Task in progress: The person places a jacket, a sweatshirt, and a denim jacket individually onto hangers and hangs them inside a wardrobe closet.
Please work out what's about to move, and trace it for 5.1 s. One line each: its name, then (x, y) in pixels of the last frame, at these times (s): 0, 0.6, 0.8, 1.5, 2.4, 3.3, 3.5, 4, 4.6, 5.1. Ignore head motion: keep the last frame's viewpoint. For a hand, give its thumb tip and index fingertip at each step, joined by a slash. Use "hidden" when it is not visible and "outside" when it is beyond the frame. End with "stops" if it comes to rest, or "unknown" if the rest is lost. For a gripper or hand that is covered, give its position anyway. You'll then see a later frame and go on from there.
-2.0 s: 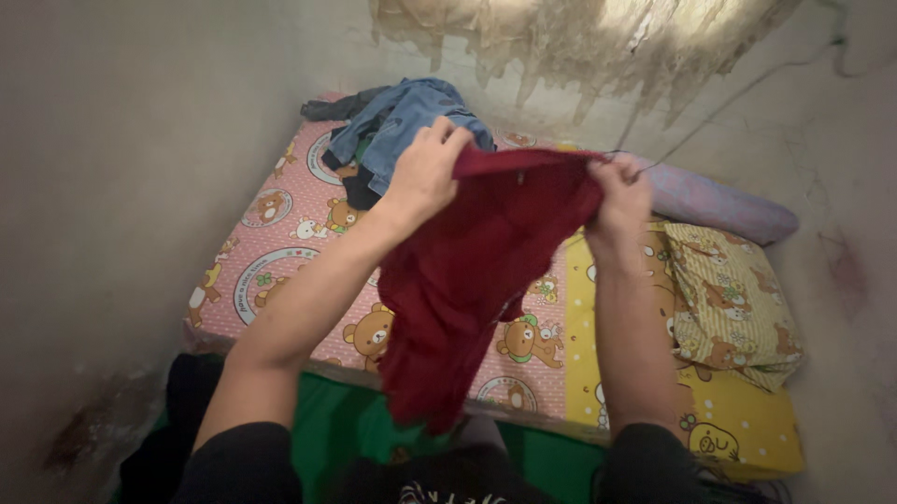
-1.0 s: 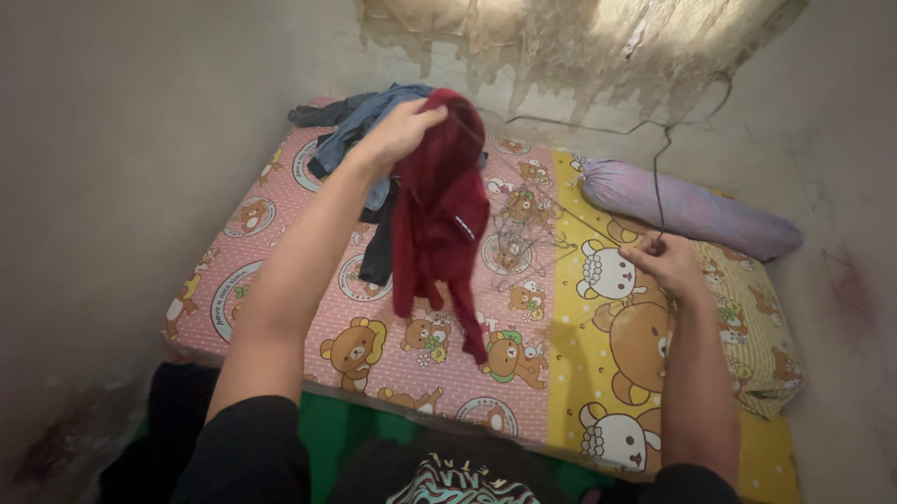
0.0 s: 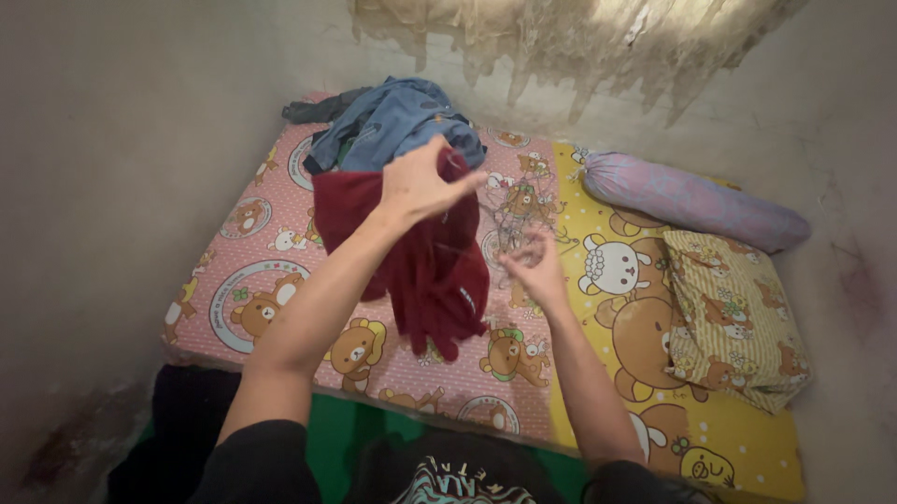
dark red sweatshirt: (428, 259) (426, 258) (434, 257) (458, 233) (461, 256) (501, 209) (502, 214) (499, 217) (496, 202) (488, 214)
wire hanger with orange tip: (448, 203) (468, 216) (451, 212) (446, 167) (470, 172) (536, 150) (537, 154) (536, 155) (553, 149) (526, 162)
left hand: (472, 176)/(449, 156) (485, 168)/(468, 152) (461, 172)/(441, 148) (474, 146)/(463, 124) (505, 164)/(493, 138) (520, 235)/(514, 228) (512, 251)/(509, 243) (501, 219)/(502, 214) (516, 224)/(525, 208) (515, 229)/(520, 216)
right hand: (503, 260)/(526, 237) (478, 249)/(484, 244) (546, 222)/(543, 217) (572, 203)/(578, 192) (534, 219)/(536, 220) (573, 188)/(561, 212) (582, 194)/(567, 218) (534, 231)/(540, 206) (544, 223)/(548, 199) (530, 239)/(534, 211)

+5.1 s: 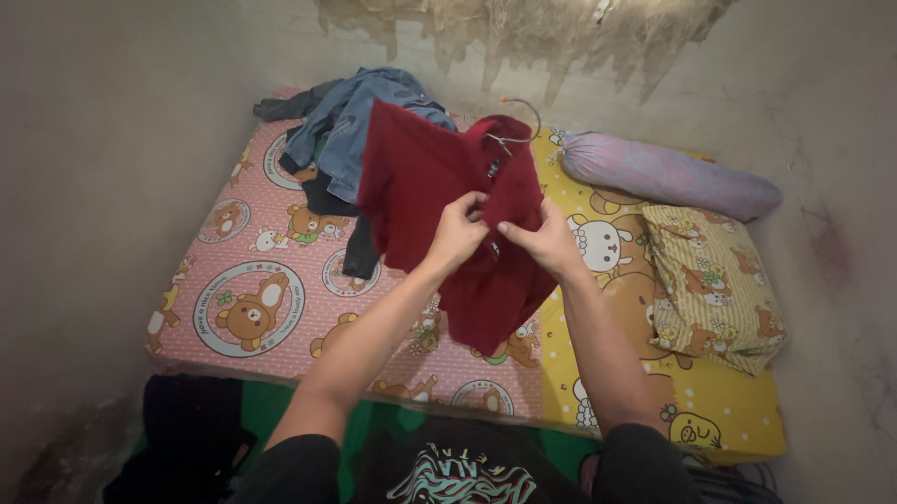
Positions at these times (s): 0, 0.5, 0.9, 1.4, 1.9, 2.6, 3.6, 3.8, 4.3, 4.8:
dark red sweatshirt: (462, 203) (469, 210) (450, 235) (393, 231) (357, 248) (226, 313) outside outside outside outside
wire hanger with orange tip: (496, 148) (497, 155) (462, 181) (411, 173) (324, 191) (203, 233) outside outside outside hidden
left hand: (491, 217)/(495, 203) (486, 238)/(487, 226) (463, 255)/(461, 247) (419, 246)/(417, 239) (372, 265)/(360, 255) (293, 314)/(279, 306) outside outside outside outside
right hand: (506, 225)/(508, 196) (501, 232)/(506, 210) (476, 247)/(477, 227) (432, 245)/(428, 227) (383, 257)/(370, 233) (297, 301)/(273, 278) outside/(55, 498) outside outside outside

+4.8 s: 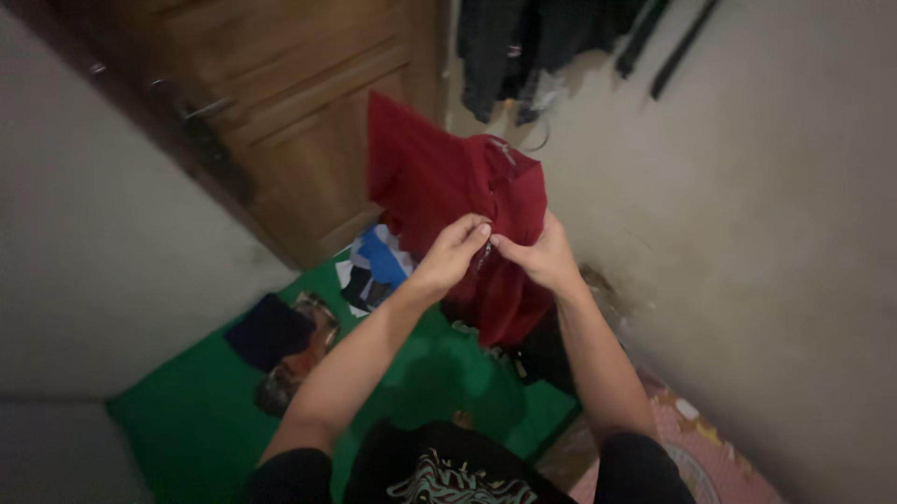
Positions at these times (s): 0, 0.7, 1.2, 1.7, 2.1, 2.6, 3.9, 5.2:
dark red sweatshirt: (469, 207) (302, 186) (225, 250) (40, 387) outside outside hidden hidden
wire hanger with orange tip: (502, 154) (280, 112) (105, 173) outside outside hidden hidden hidden
left hand: (488, 226)/(493, 230) (330, 195)/(326, 196) (89, 278)/(23, 275) outside outside unknown
right hand: (495, 240)/(504, 205) (351, 181)/(330, 153) (189, 171)/(200, 167) outside outside outside unknown

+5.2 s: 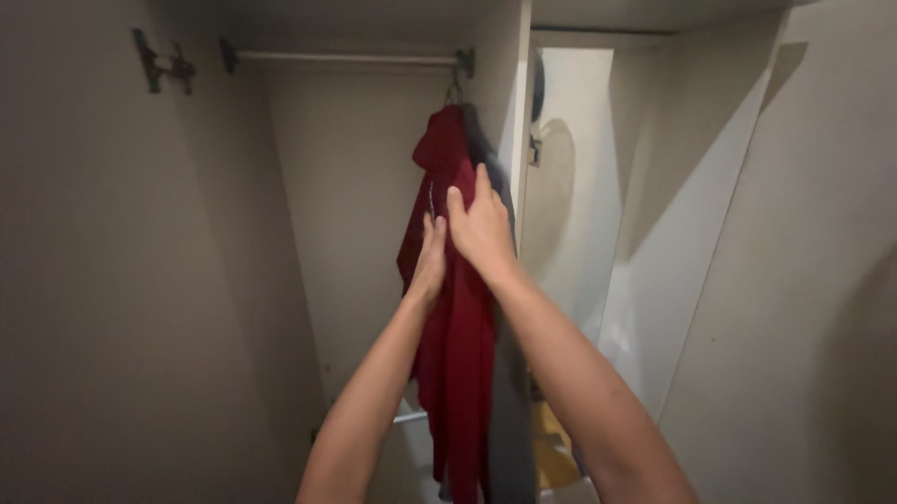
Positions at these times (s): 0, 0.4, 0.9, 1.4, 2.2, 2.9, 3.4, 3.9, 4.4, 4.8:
dark red sweatshirt: (451, 301) (431, 355) (431, 355) (431, 355) hidden hidden hidden hidden hidden hidden
left hand: (440, 218)/(425, 216) (438, 348)/(425, 328) outside outside unknown
right hand: (454, 190)/(485, 164) (493, 359)/(496, 339) outside outside unknown

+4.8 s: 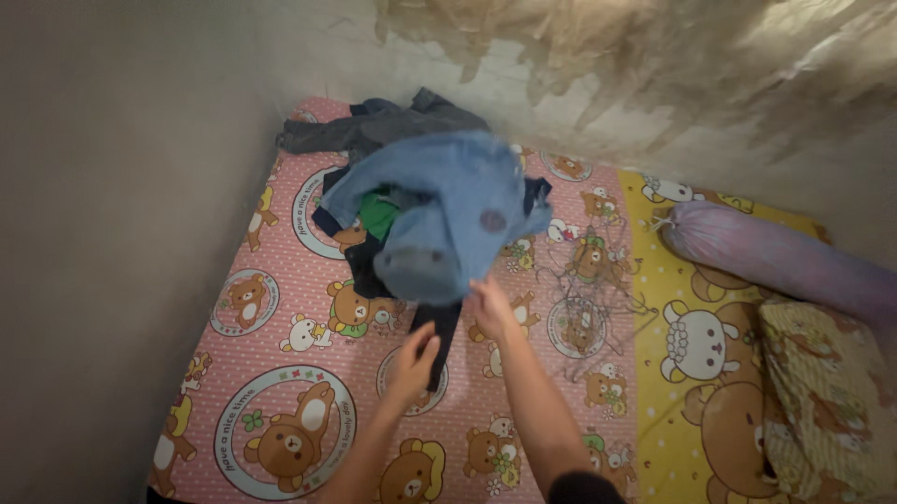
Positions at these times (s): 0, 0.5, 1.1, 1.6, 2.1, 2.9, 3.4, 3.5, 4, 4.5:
blue denim jacket: (442, 210) (515, 369) (605, 473) (519, 400) (516, 389) (509, 414) outside outside outside outside
silver wire hanger: hidden hidden hidden hidden (603, 337) (667, 347) (604, 372) (616, 402) outside outside
left hand: (437, 342)/(432, 326) (509, 371)/(514, 373) (638, 467)/(594, 397) (536, 411)/(505, 393) (532, 355)/(507, 351) (526, 441)/(505, 411) (573, 501)/(567, 481) outside outside outside
right hand: (474, 283)/(477, 267) (542, 497)/(525, 490) (574, 437)/(557, 420) (565, 367)/(560, 365) (577, 355)/(602, 361) (682, 368)/(691, 364) (580, 457)/(583, 432) (570, 494)/(571, 459) outside outside

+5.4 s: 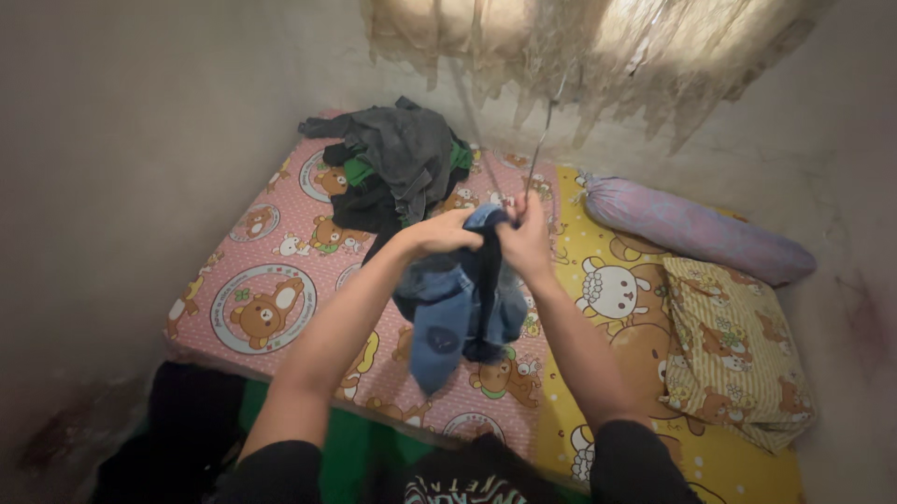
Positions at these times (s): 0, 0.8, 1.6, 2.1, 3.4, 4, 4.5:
blue denim jacket: (455, 294) (456, 257) (396, 252) (373, 255) (394, 272) (404, 262) (416, 251)
silver wire hanger: (512, 126) (478, 112) (450, 236) (427, 224) (409, 244) (419, 224) (403, 184)
left hand: (480, 247)/(490, 230) (439, 204)/(426, 191) (377, 178)/(378, 146) (380, 191)/(376, 158) (414, 196)/(400, 172) (414, 199)/(394, 136) (409, 166)/(377, 147)
right hand: (499, 218)/(515, 208) (535, 191)/(555, 182) (520, 286)/(538, 283) (493, 279)/(521, 282) (450, 265)/(470, 242) (506, 252)/(532, 228) (468, 276)/(474, 238)

